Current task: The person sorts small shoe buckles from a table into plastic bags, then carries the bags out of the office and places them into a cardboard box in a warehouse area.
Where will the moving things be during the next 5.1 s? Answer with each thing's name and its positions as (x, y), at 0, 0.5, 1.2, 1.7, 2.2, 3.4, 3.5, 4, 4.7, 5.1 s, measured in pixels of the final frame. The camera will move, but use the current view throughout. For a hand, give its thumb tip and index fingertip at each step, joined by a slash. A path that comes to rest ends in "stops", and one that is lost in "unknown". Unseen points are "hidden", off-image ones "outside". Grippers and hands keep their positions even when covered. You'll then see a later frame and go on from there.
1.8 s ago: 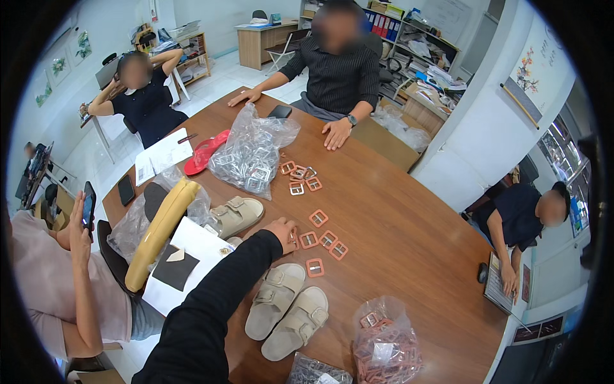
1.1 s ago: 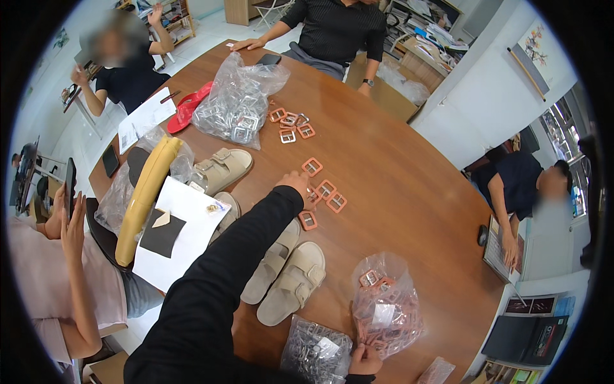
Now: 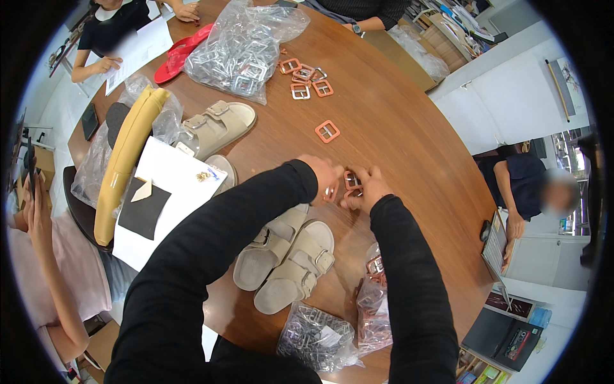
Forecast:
plastic bag of orange buckles: (374, 307) (374, 307) (395, 337) (387, 328) (410, 352) (368, 310) (368, 290) (358, 238) stops
bunch of orange square buckles: (332, 189) (318, 151) (366, 234) (386, 271) (398, 274) hidden hidden hidden hidden hidden
orange square buckle: (352, 181) (366, 196) hidden hidden hidden hidden hidden hidden hidden hidden
bunch of orange and silver buckles: (306, 77) (306, 77) (306, 77) (306, 77) (306, 77) (306, 77) (306, 77) (315, 81) (318, 83) (318, 76)
left hand: (320, 196)/(327, 177) (319, 153)/(314, 143) (398, 292)/(402, 281) (383, 287)/(393, 266) (396, 285)/(404, 262) (336, 147)/(331, 132) (336, 137)/(332, 123) (311, 94)/(311, 66) (309, 96)/(314, 85) (331, 93)/(322, 86)
right hand: (348, 202)/(353, 170) (362, 211)/(363, 194) (399, 276)/(407, 273) (410, 275)/(410, 274) (448, 274)/(441, 275) (405, 246)/(404, 241) (408, 243)/(406, 240) (381, 250)/(379, 246) (373, 254)/(371, 248) (371, 254)/(369, 249)

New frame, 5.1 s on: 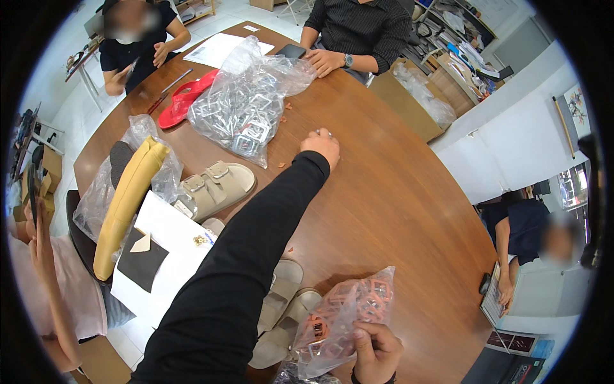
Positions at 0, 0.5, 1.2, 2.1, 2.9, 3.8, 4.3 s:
plastic bag of orange buckles: (343, 319) (338, 328) (302, 364) (302, 364) outside outside outside
bunch of orange and silver buckles: (322, 134) (314, 169) (270, 285) (255, 343) (327, 330) hidden hidden
silver-white square buckle frame: hidden hidden (301, 244) (310, 214) stops
left hand: (335, 152)/(326, 144) (306, 172)/(305, 162) (270, 275)/(280, 259) (258, 333)/(265, 319) (327, 308)/(334, 309) (360, 356)/(348, 345) outside
right hand: (358, 332)/(357, 326) (355, 335)/(360, 322) (326, 290)/(331, 274) (315, 342)/(334, 329) (356, 360)/(355, 353) (441, 371)/(426, 366) outside/(437, 383)

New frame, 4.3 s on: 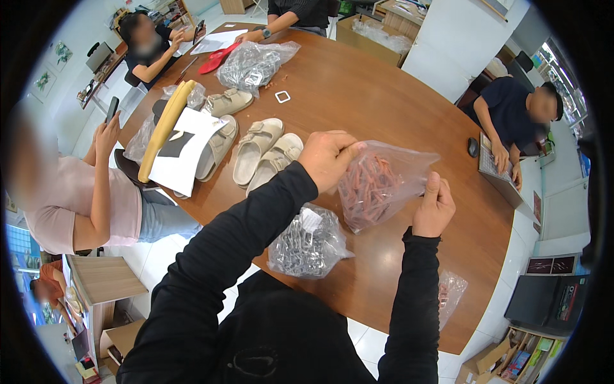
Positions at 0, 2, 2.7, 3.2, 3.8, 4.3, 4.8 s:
plastic bag of orange buckles: (376, 184) (387, 248) (393, 261) (386, 262) (381, 266) (377, 266) (383, 266)
left hand: (360, 146)/(353, 150) (364, 192)/(386, 185) (356, 199)/(374, 218) (364, 199)/(376, 222) (358, 231)/(355, 226) (359, 233)/(354, 232) (358, 236)/(357, 226)
right hand: (434, 176)/(424, 183) (454, 259)/(444, 243) (442, 233)/(426, 234) (443, 241)/(426, 235) (444, 256)/(442, 247) (375, 275)/(382, 267) (379, 271)/(395, 254)

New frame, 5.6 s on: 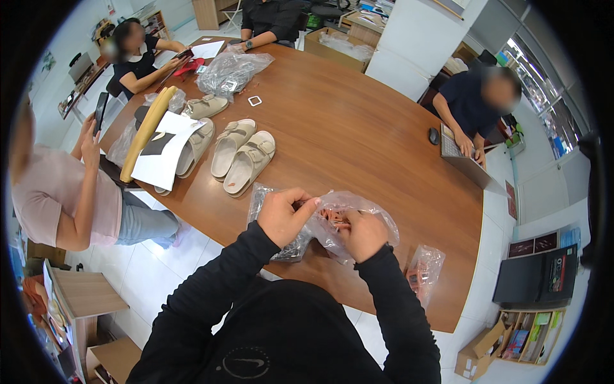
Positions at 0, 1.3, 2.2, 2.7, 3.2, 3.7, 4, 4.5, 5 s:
plastic bag of orange buckles: (345, 226) (353, 220) (350, 225) (353, 225) (350, 225) (357, 242) stops
left hand: (317, 203)/(311, 204) (327, 234)/(334, 227) (294, 204)/(291, 191) (317, 226)/(318, 183) (303, 183)/(319, 185) (269, 124)/(264, 118) (267, 112)/(260, 104) (275, 93)/(258, 84) (273, 93)/(263, 84)
right hand: (345, 227)/(347, 218) (350, 234)/(349, 219) (373, 218)/(371, 205) (394, 237)/(406, 211) (427, 212)/(406, 223) (439, 229)/(414, 224) (443, 233)/(426, 236) (445, 241)/(429, 249) (439, 237)/(430, 239)

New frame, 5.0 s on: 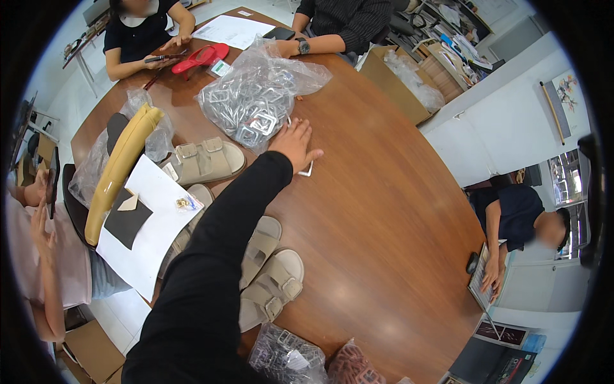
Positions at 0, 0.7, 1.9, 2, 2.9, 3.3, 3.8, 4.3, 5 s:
large plastic bag of silver buckles: (257, 98) (257, 98) (285, 132) (292, 132) (310, 137) (321, 114) (352, 121) (339, 155) (345, 158)
orange square buckle: hidden hidden (226, 81) (226, 81) (226, 81) (226, 81) (226, 81) (226, 81) (238, 92)
left hand: (319, 152)/(308, 127) (326, 131)/(313, 111) (265, 156)/(250, 153) (267, 144)/(254, 141) (288, 89)/(288, 94) (321, 49)/(324, 53) (372, 52)/(372, 59) (353, 137)/(349, 134) (251, 107)/(249, 107)
right hand: outside outside (291, 182)/(297, 168) (302, 188)/(308, 180) (391, 155)/(384, 156) (309, 206)/(333, 190) (292, 162)/(300, 149) (295, 193)/(300, 178) (323, 216)/(326, 216)

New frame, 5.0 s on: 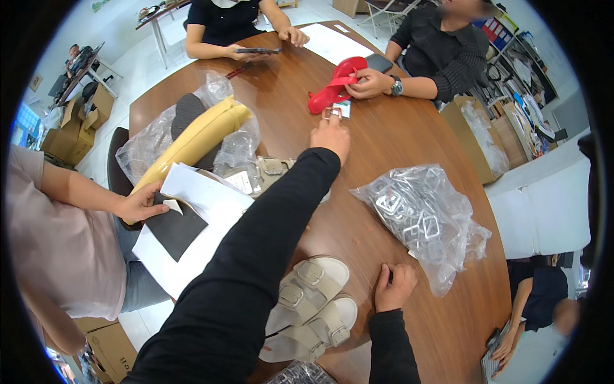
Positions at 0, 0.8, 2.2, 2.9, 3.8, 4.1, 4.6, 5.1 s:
orange square buckle: (332, 114) (393, 227) hidden hidden hidden hidden hidden hidden
small orange plastic scraps: (385, 287) (385, 287) (385, 287) (385, 287) (385, 287) (385, 287) (387, 277) (370, 233)
left hand: (342, 134)/(339, 132) (384, 214)/(377, 217) outside outside (252, 376)/(252, 366) (277, 339)/(272, 334) (277, 339)/(273, 336) (320, 230)/(320, 228)
right hand: (386, 268)/(389, 269) (398, 300)/(407, 293) outside unknown

